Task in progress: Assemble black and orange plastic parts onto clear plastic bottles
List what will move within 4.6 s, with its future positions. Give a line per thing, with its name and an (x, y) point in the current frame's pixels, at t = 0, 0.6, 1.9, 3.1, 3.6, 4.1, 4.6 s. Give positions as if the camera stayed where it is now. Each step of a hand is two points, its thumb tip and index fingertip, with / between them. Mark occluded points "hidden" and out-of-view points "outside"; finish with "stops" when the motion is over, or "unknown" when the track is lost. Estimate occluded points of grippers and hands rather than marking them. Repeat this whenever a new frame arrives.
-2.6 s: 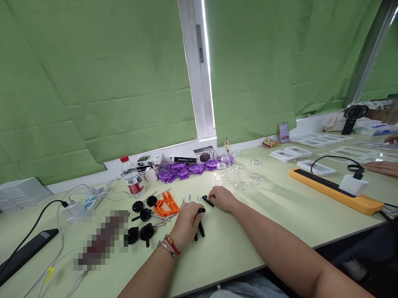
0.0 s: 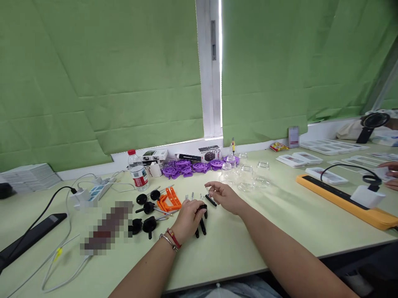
black plastic lever: (202, 208) (202, 207) (203, 206) (208, 225) stops
black plastic lever: (211, 200) hidden hidden (206, 197) (207, 207) stops
small metal pin: (208, 189) (204, 199) (204, 199) hidden hidden hidden hidden
right hand: (210, 192)/(206, 187) (206, 202)/(204, 196) (210, 201)/(206, 200) (211, 202)/(214, 205) (213, 195)/(210, 195) (211, 197)/(210, 199) (209, 208)/(206, 207)

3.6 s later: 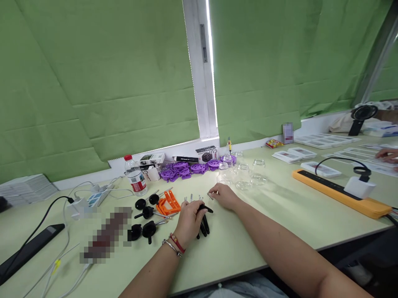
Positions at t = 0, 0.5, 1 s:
left hand: (205, 209)/(207, 208) (208, 212)/(210, 216) (210, 211)/(209, 216)
right hand: (212, 195)/(209, 196) (209, 198)/(209, 200) (207, 210)/(204, 208)

